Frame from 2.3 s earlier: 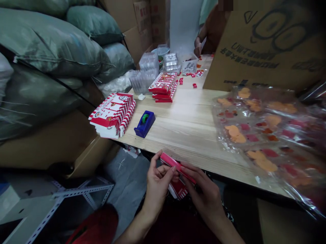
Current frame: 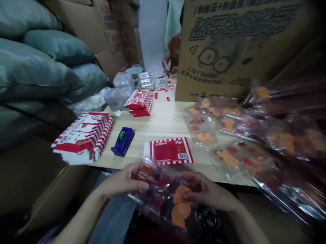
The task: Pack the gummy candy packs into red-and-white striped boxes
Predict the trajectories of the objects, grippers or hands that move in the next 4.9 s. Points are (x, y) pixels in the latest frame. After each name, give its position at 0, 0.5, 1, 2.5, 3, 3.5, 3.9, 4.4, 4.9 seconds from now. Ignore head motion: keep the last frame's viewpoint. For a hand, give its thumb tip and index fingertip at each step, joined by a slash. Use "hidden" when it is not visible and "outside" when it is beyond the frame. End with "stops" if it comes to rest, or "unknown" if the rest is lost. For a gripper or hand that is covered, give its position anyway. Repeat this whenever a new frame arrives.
red-and-white striped box: (169, 151) (165, 152) (168, 153) (171, 159) (173, 160) (174, 163) stops
clear gummy candy pack: (164, 197) (102, 157) (112, 164) (126, 167) (130, 168) (131, 165) (132, 162) (134, 161) (130, 162)
left hand: (150, 186)/(152, 167) (112, 163)/(111, 158) (117, 168)/(118, 167) (131, 171)/(134, 169) (131, 173)/(134, 169) unknown
right hand: (183, 197)/(174, 178) (167, 170)/(157, 139) (168, 167)/(158, 141) (173, 175)/(159, 147) (174, 177)/(160, 148) (174, 178)/(160, 149) (173, 174)/(162, 147) (173, 176)/(161, 147) (173, 179)/(161, 149)

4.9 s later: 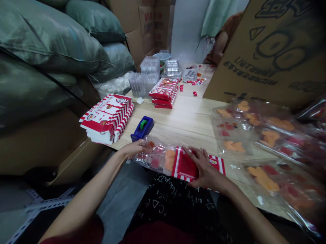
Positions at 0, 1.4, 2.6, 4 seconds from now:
red-and-white striped box: (198, 167) (201, 171) (182, 218) (191, 216)
clear gummy candy pack: (158, 157) (165, 158) (186, 176) (194, 200)
left hand: (154, 153)/(154, 150) (165, 156)/(166, 151) (178, 168)/(186, 163) (186, 211)/(188, 206)
right hand: (190, 181)/(184, 147) (192, 183)/(187, 151) (194, 200)/(197, 176) (210, 217)/(208, 202)

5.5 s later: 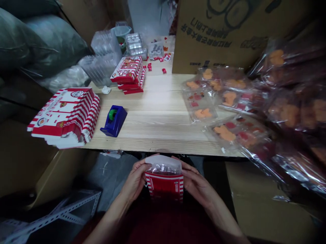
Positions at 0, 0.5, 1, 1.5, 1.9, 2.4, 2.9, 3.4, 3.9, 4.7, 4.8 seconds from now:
red-and-white striped box: (165, 184) (166, 183) (168, 185) (168, 197) (167, 196) (167, 193) (167, 197) (169, 198) (168, 199) stops
left hand: (153, 165)/(157, 157) (153, 169)/(162, 165) (155, 160)/(161, 153) (157, 167)/(163, 163) (160, 168)/(167, 160) (161, 164)/(166, 160) (162, 167)/(166, 166) (159, 170)/(168, 165) (157, 170)/(167, 167) (157, 181)/(164, 170) (158, 180)/(166, 171)
right hand: (181, 170)/(174, 158) (181, 165)/(178, 166) (182, 157)/(176, 153) (177, 166)/(175, 165) (176, 167)/(169, 160) (175, 162)/(171, 158) (176, 167)/(170, 164) (185, 171)/(174, 165) (186, 173)/(174, 166) (182, 180)/(171, 171) (182, 180)/(171, 172)

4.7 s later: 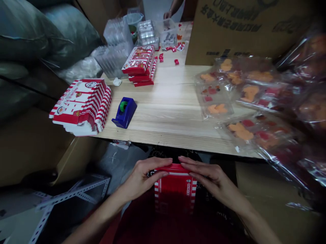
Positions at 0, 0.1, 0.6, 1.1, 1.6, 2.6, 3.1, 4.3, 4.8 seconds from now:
red-and-white striped box: (175, 190) (176, 190) (181, 178) (179, 177) (177, 176) (163, 166) (178, 145) (136, 54) (138, 52)
left hand: (166, 173)/(174, 163) (167, 173)/(176, 164) (135, 126)/(122, 116) (118, 114)/(115, 119) (115, 125)/(115, 132) (161, 158)/(155, 150) (154, 153)/(159, 141) (147, 63)/(143, 53) (93, 103)/(82, 104)
right hand: (192, 175)/(181, 165) (192, 175)/(181, 166) (189, 166)/(181, 161) unknown

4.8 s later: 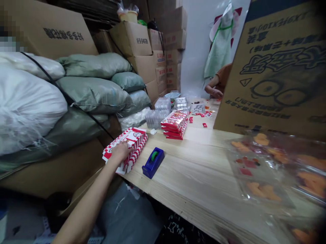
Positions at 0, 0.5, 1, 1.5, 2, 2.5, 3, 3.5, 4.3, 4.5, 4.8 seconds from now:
red-and-white striped box: (125, 144) (173, 183) outside outside outside outside outside outside outside outside outside
left hand: (136, 147)/(128, 145) (159, 176)/(162, 165) (208, 231)/(207, 216) outside outside outside/(206, 236) outside outside/(200, 243) (192, 222)/(194, 226) (191, 230)/(193, 237) (194, 226)/(188, 214)

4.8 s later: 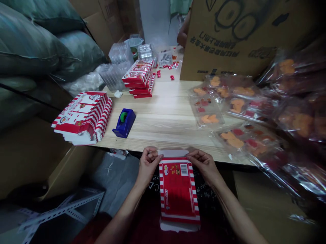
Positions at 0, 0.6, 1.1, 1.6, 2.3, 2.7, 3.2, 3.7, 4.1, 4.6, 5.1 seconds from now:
left hand: (163, 156)/(159, 151) (165, 163)/(172, 157) (173, 158)/(179, 154) (174, 158)/(179, 158) (173, 171)/(179, 160) (174, 162)/(182, 160) (174, 170)/(184, 163) (176, 173)/(182, 164) (172, 172)/(177, 159) (168, 164)/(174, 161) (167, 167)/(171, 163)
right hand: (187, 156)/(189, 156) (191, 164)/(183, 158) (189, 158)/(184, 155) (190, 159)/(185, 156) (194, 165)/(186, 159) (194, 165)/(188, 160) (198, 169)/(190, 163) (197, 171)/(189, 162) (193, 171)/(186, 161) (189, 170)/(183, 160) (190, 169)/(187, 166)

